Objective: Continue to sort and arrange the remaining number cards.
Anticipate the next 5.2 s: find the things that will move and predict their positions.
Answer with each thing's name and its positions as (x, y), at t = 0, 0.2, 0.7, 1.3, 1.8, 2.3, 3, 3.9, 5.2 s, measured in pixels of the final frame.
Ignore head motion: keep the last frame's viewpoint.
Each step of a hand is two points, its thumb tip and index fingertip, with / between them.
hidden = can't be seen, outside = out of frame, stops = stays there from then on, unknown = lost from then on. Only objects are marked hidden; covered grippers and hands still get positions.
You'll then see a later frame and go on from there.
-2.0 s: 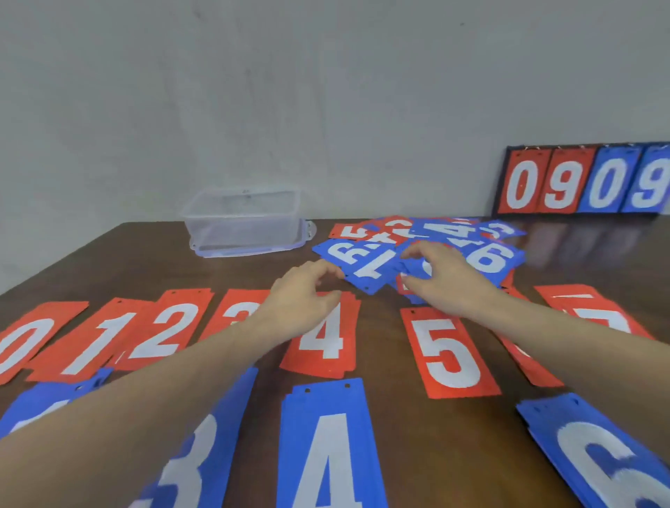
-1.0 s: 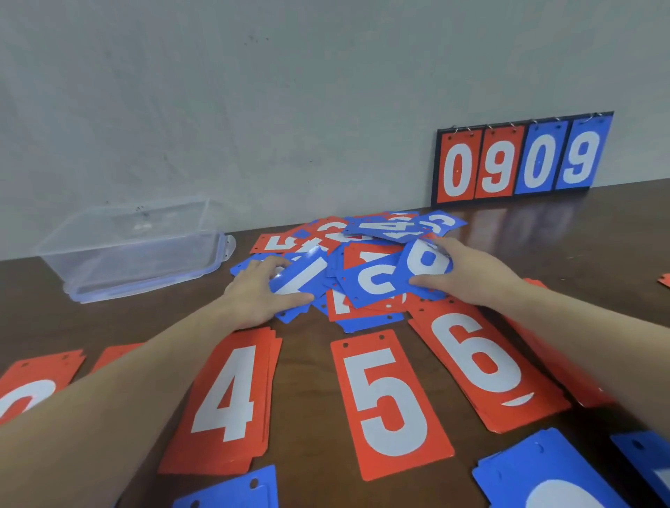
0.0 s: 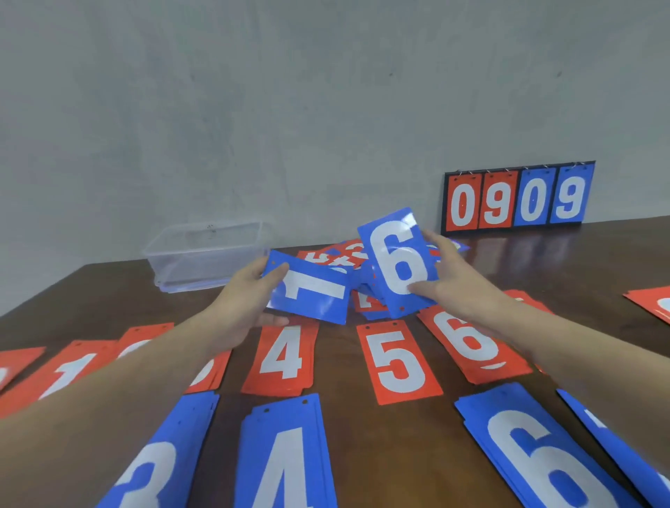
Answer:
blue number 1 card: (308, 287) (288, 299) (144, 355) outside outside stops
blue number 9 card: (399, 261) (370, 283) (249, 308) (77, 414) (113, 408) (287, 374) outside outside hidden
left hand: (288, 264)/(298, 265) (261, 294)/(270, 282) (114, 335)/(125, 320) outside outside (198, 371)/(208, 361) (521, 356)/(535, 354) outside (345, 295)/(352, 287)
right hand: (409, 289)/(416, 237) (381, 299)/(378, 282) (289, 321)/(292, 309) (153, 352)/(146, 361) (173, 352)/(169, 336) (310, 324)/(298, 308) (669, 302)/(648, 306) outside (429, 286)/(420, 275)

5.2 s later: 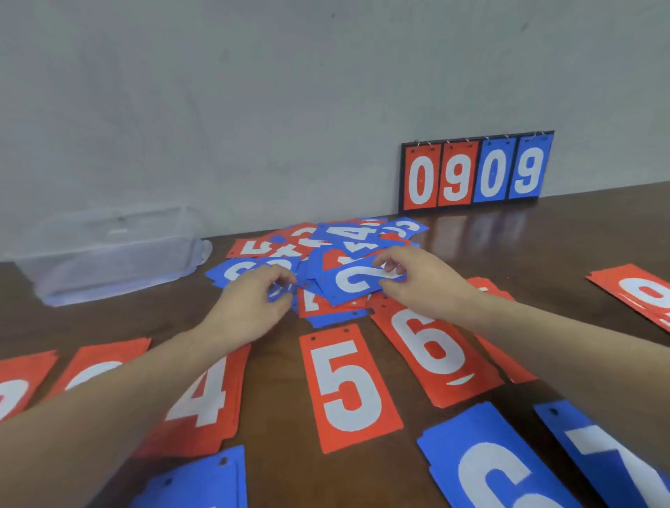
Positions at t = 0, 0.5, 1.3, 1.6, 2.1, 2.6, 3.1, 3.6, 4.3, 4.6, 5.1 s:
blue number 6 card: (239, 272) (260, 278) (261, 271) (262, 273) (266, 260) (262, 306) (161, 380) outside outside (216, 437) (281, 364)
blue number 4 card: (351, 233) (351, 233) (341, 246) (343, 241) (341, 216) (346, 279) (308, 351) outside outside stops
left hand: (286, 296)/(295, 285) (277, 283)/(260, 265) (270, 285)/(265, 258) (271, 292)/(274, 253) (267, 281)/(262, 234) (267, 342)/(260, 274) (158, 442)/(152, 347) outside outside (175, 417)/(129, 391) (254, 345)/(244, 305)
right hand: (384, 280)/(374, 266) (358, 259)/(349, 247) (338, 250)/(354, 243) (337, 254)/(348, 222) (352, 211)/(349, 206) (352, 275)/(355, 254) (317, 314)/(313, 277) (179, 452)/(168, 407) (214, 465)/(209, 402) (364, 373)/(356, 347) (400, 466)/(368, 440)

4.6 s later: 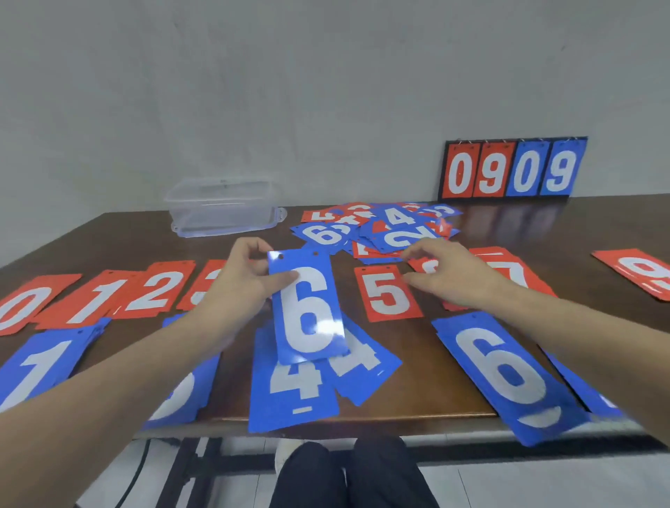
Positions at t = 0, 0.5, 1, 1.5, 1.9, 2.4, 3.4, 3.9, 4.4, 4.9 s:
blue number 6 card: (307, 306) (343, 274) (262, 297) (314, 308) (459, 335) (496, 371) stops
blue number 4 card: (354, 358) (354, 358) (321, 356) (292, 344) stops
blue number 6 card: (320, 235) (320, 235) (320, 235) (320, 235) (320, 235) (320, 235) (331, 235) (331, 235) (328, 228) (317, 214)
blue number 4 card: (397, 217) (397, 217) (397, 217) (397, 217) (397, 217) (397, 217) (397, 217) (397, 216) (394, 202) (374, 203)
left hand: (297, 272)/(274, 256) (340, 244)/(334, 224) (248, 265)/(246, 244) (302, 280)/(297, 260) (468, 310)/(456, 282) (474, 328)/(476, 299) (346, 235)/(332, 224) (342, 240)/(330, 222) (338, 235)/(333, 219) (329, 236)/(332, 208)
right hand: (403, 278)/(399, 263) (421, 325)/(403, 311) (360, 367)/(336, 345) (398, 346)/(377, 324) (542, 315)/(530, 305) (532, 304)/(519, 296) (413, 235)/(407, 222) (387, 223)/(401, 212) (405, 214)/(404, 186) (382, 215)/(380, 207)

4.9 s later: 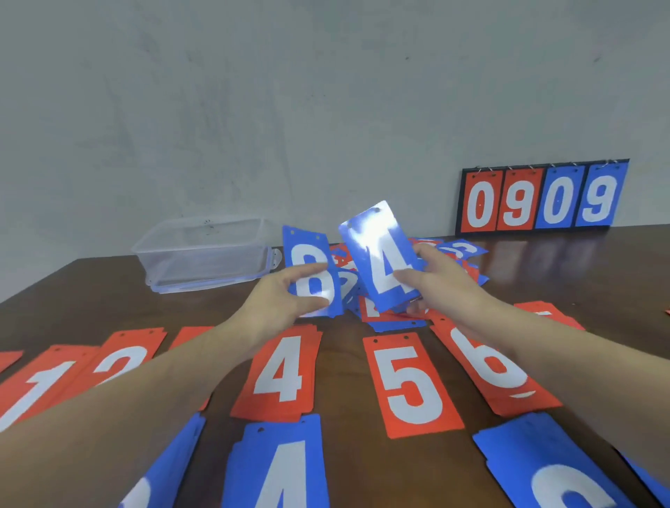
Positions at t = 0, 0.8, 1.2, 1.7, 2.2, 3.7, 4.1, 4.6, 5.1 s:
blue number 6 card: (312, 272) (152, 401) (150, 417) (172, 438) (256, 438) (551, 480) stops
blue number 4 card: (384, 256) (320, 350) (322, 362) (315, 468) (281, 477) stops
blue number 2 card: (422, 290) (422, 290) (422, 290) (422, 290) (422, 290) (422, 290) (422, 290) (416, 292) (404, 280)
left hand: (328, 301)/(331, 265) (142, 426)/(104, 320) (132, 445)/(111, 345) (132, 426)/(114, 383) (211, 415)/(194, 367) (368, 316)/(378, 314) (350, 294)/(345, 279) (347, 296)/(336, 274) (328, 296)/(330, 263)
right hand: (395, 271)/(391, 259) (322, 388)/(329, 295) (319, 402)/(321, 316) (297, 449)/(301, 409) (347, 440)/(354, 425) (488, 328)/(485, 325) (436, 290)/(436, 283) (404, 300)/(398, 272) (386, 284)/(395, 265)

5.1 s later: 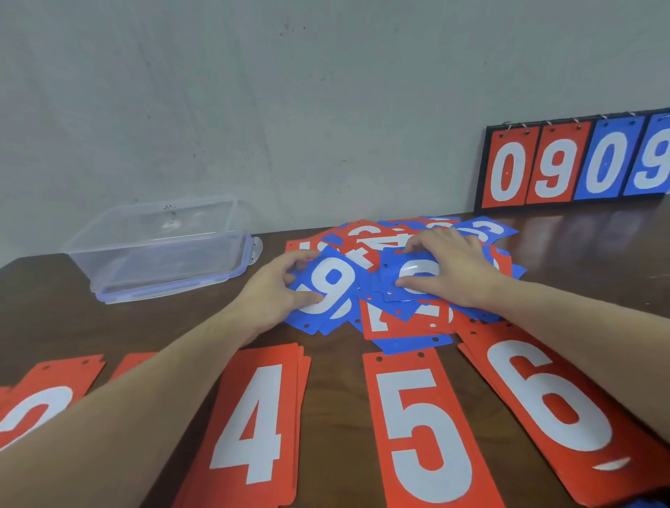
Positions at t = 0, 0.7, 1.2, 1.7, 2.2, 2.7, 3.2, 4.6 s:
blue number 6 card: (327, 283) (284, 254) (182, 309) outside outside outside outside (404, 468)
blue number 2 card: (417, 274) (419, 244) (334, 393) outside outside outside outside outside
left hand: (320, 299)/(321, 256) (256, 238)/(274, 244) (125, 363)/(117, 345) outside outside outside unknown
right hand: (394, 281)/(405, 255) (415, 214)/(407, 206) (341, 360)/(332, 322) outside outside outside outside (561, 451)/(519, 412)

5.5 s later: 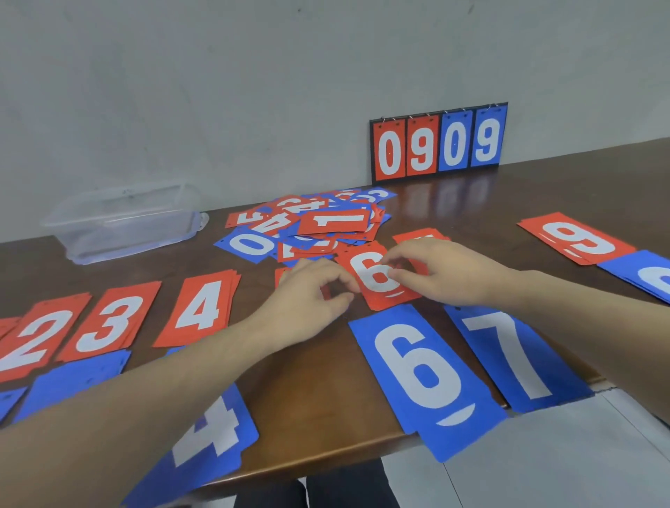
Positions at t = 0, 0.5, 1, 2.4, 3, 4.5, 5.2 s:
red number 4 card: (272, 223) (272, 223) (274, 222) (285, 185) (271, 186) outside outside
red number 1 card: (334, 221) (334, 221) (328, 225) (340, 208) (333, 203) (43, 325) outside
left hand: (352, 292)/(361, 291) (277, 246)/(286, 239) (270, 221)/(265, 214) (265, 187)/(276, 169) (254, 175)/(262, 170) outside outside
right hand: (386, 271)/(378, 263) (340, 238)/(334, 234) (326, 222)/(326, 209) (344, 194)/(338, 188) (333, 178)/(329, 180) (33, 301)/(34, 280) outside

